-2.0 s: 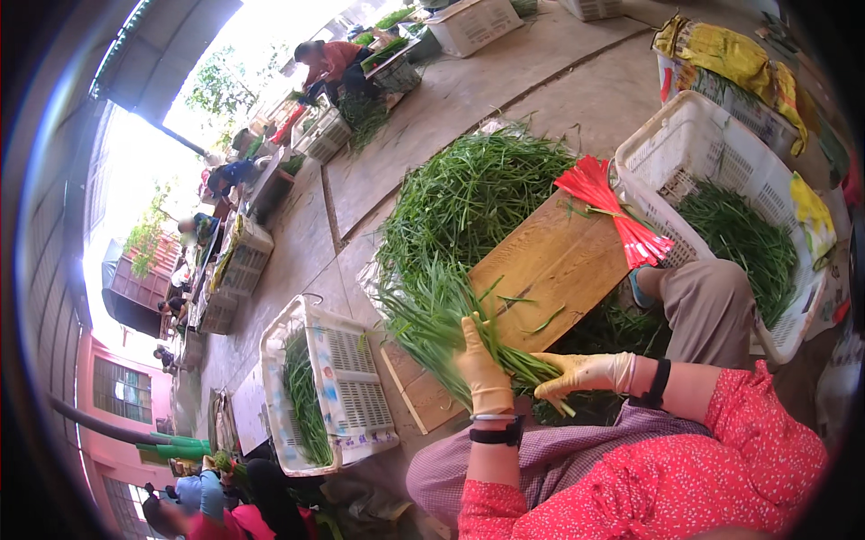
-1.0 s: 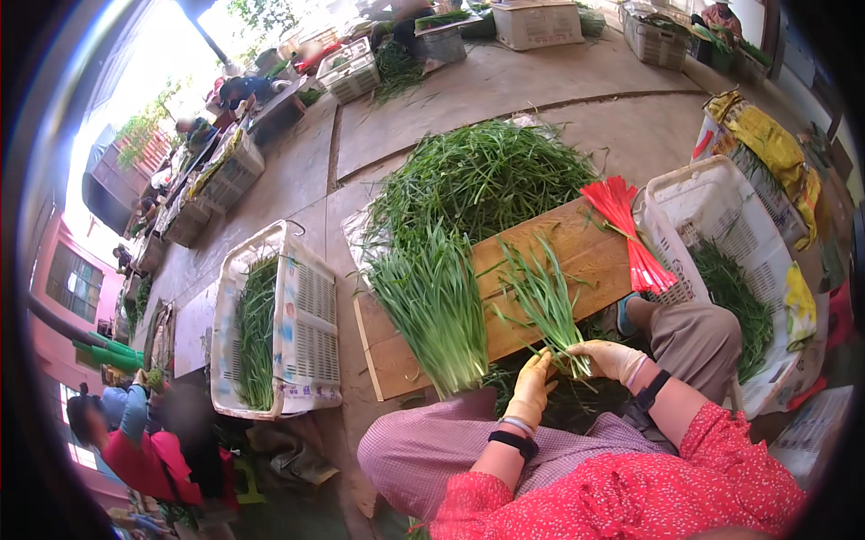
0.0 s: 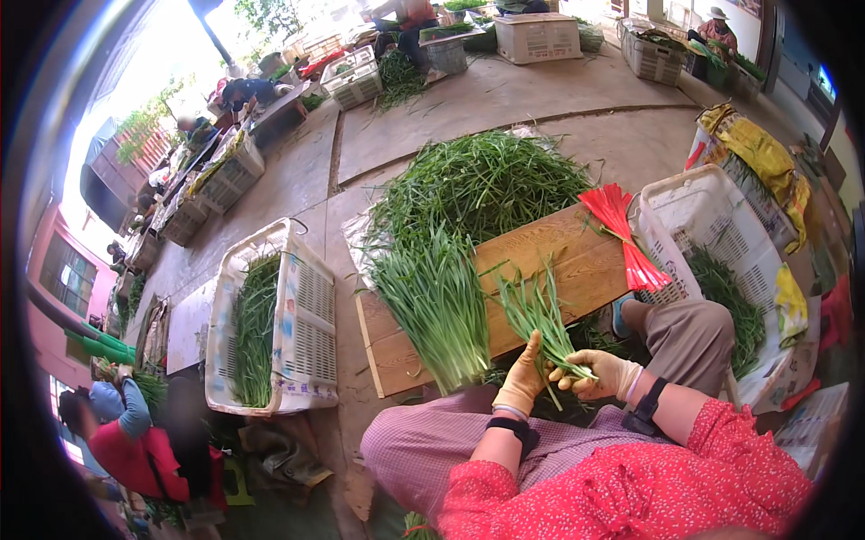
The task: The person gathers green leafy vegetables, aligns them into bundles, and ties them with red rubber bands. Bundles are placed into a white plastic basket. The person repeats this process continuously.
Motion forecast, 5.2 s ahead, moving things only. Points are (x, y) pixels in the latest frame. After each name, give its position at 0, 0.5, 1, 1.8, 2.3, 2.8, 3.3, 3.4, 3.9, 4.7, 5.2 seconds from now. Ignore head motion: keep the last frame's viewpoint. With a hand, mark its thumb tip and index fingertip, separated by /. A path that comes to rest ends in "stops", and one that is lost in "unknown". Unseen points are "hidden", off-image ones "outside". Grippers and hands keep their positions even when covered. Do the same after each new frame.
handful of green chives: (541, 324) (538, 329) (534, 336) (517, 326) (513, 326) (479, 321) (398, 294) (406, 300) (425, 307) hidden hidden
left hand: (536, 333)/(552, 343) (548, 332)/(552, 334) (546, 334)/(559, 332) (527, 332)/(534, 324) (521, 327)/(526, 317) (484, 316)/(488, 299) (426, 321)/(406, 317) (435, 330)/(401, 329) (436, 334)/(398, 344) (438, 322)/(399, 321) (570, 346)/(563, 321)
right hand: (571, 355)/(552, 375) (572, 366)/(569, 374) (577, 362)/(574, 348) (569, 387)/(569, 379) (595, 367)/(595, 354) (565, 393)/(551, 389) (552, 405)/(553, 394) (542, 396)/(544, 387) (516, 342)/(504, 312) (747, 316)/(748, 312) (737, 339)/(746, 334)

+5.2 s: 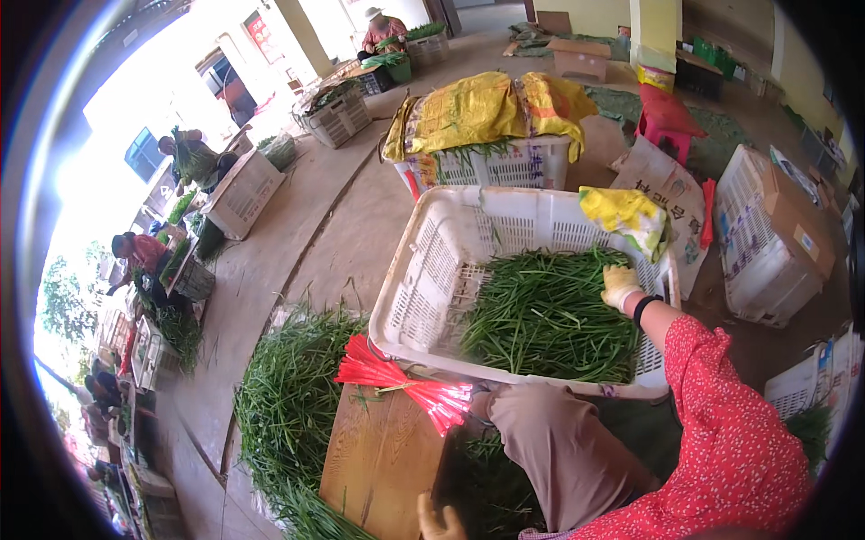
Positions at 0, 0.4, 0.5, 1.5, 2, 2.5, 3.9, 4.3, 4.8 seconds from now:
handful of green chives: hidden hidden hidden hidden hidden hidden (565, 288) (574, 285) (565, 270)
left hand: (451, 509)/(426, 497) (476, 507)/(460, 494) (479, 505)/(463, 492) (504, 510)/(494, 500) (503, 511)/(494, 501) (499, 505)/(490, 493) (503, 511)/(494, 501) stops
right hand: (605, 293)/(609, 275) (574, 288)/(578, 288) (517, 314)/(525, 310) (454, 317)/(453, 313) (531, 375)/(517, 374) (494, 223)/(479, 229) (608, 294)/(601, 263) (612, 285)/(609, 272) (605, 279)/(601, 253)

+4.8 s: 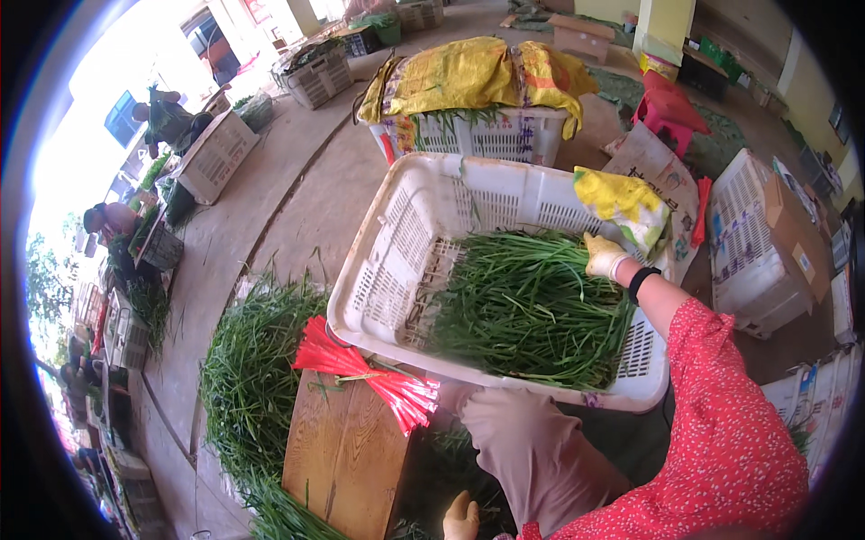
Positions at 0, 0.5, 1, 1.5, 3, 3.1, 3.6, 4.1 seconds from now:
handful of green chives: (547, 256) (550, 268) (554, 243) (553, 194) (325, 503) (327, 506) (331, 524) outside
left hand: (474, 505)/(466, 493) (473, 506)/(464, 495) (467, 500)/(458, 489) (453, 491)/(438, 478) (362, 534)/(346, 512) (372, 536)/(352, 516) (353, 522)/(340, 508) outside
right hand: (590, 270)/(588, 241) (596, 277)/(597, 272) (606, 234)/(605, 229) (617, 160)/(612, 155) (345, 527)/(322, 491) outside/(319, 529) (325, 539)/(294, 535) (337, 532)/(323, 512)

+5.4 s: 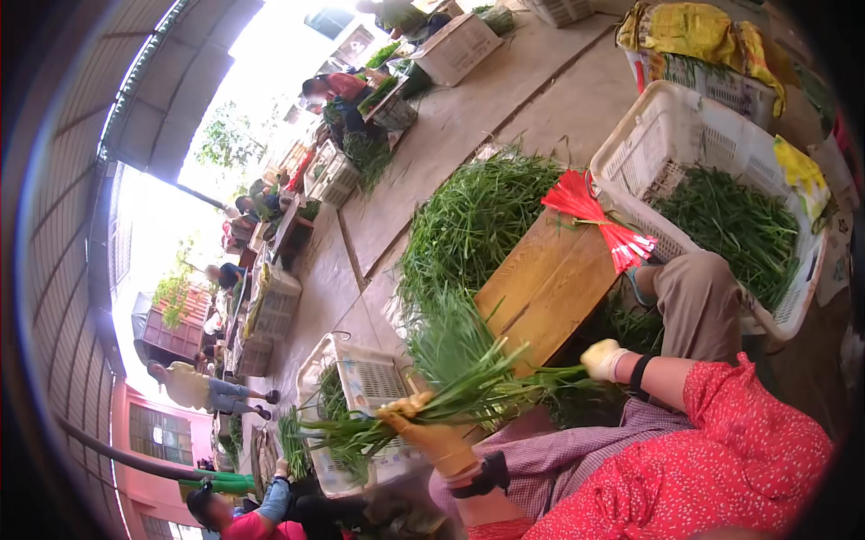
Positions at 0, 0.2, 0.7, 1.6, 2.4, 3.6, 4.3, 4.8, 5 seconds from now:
handful of green chives: (432, 402) (423, 409) (442, 401) (463, 395) (469, 391) (461, 389) (446, 408) (461, 426) (465, 428)
left hand: (381, 412)/(403, 409) (362, 423)/(379, 419) (381, 416)/(393, 408) (406, 407)/(417, 390) (404, 396)/(419, 395) (404, 397)/(420, 391) (373, 417)/(385, 421) (379, 428)/(393, 434) (378, 431)/(396, 435)
right hand: (589, 372)/(590, 367) (569, 363)/(570, 350) (519, 383)/(510, 387) (532, 365)/(512, 359) (571, 353)/(567, 349) (534, 357)/(529, 370) (610, 362)/(612, 353) (556, 375)/(549, 371) (547, 382)/(534, 382)

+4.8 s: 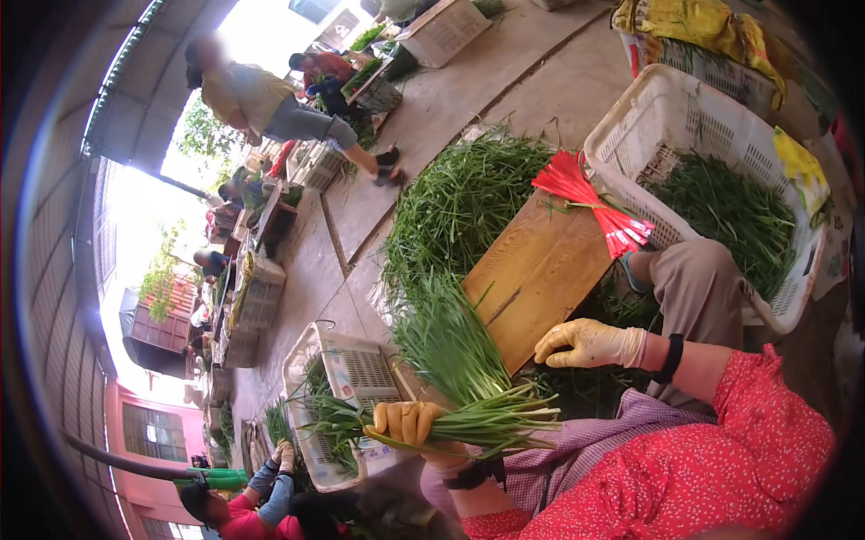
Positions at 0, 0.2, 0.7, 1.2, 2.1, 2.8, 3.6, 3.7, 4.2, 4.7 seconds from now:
handful of green chives: (453, 423) (457, 424) (449, 425) (435, 411) (451, 403) (497, 321) (548, 318) (548, 314) (544, 327) (544, 328)
left hand: (366, 426)/(382, 432) (365, 430)/(384, 435) (352, 439)/(375, 443) (356, 415)/(374, 417) (370, 401)/(388, 403) (457, 293)/(478, 286) (563, 338)/(570, 330) (563, 338)/(571, 331) (550, 339)/(572, 327) (554, 340)/(565, 329)
right hand: (550, 366)/(543, 361) (542, 373)/(527, 373) (559, 409)/(540, 409) (569, 367)/(560, 344) (537, 364)/(520, 342) (558, 385)/(541, 389) (574, 347)/(586, 338) (577, 341)/(585, 344) (575, 347)/(584, 358) (570, 354)/(572, 348)

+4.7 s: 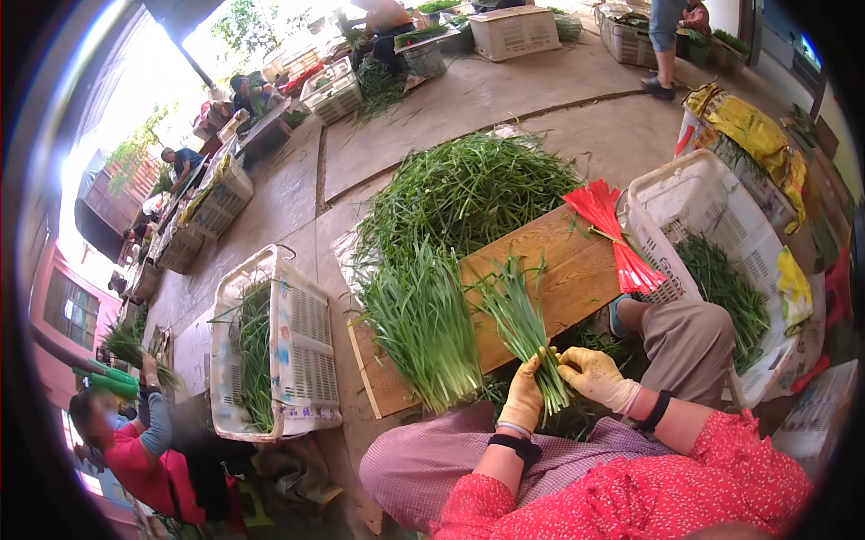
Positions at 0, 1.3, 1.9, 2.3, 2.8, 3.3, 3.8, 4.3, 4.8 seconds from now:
handful of green chives: (527, 337) (428, 327) hidden hidden hidden hidden hidden hidden hidden
left hand: (535, 352)/(547, 345) (448, 346)/(398, 348) (452, 346)/(397, 347) (418, 345)/(386, 365) (456, 353)/(404, 346) (444, 332)/(394, 324) (612, 332)/(613, 329) (631, 311)/(631, 308) (627, 311)/(629, 308)
right hand: (561, 369)/(562, 364) (449, 391)/(457, 399) (468, 433)/(474, 429) (493, 340)/(503, 334) (459, 374)/(467, 369) (623, 271)/(621, 266) (637, 289)/(635, 282) (642, 292)/(639, 286) (632, 294)/(631, 286)

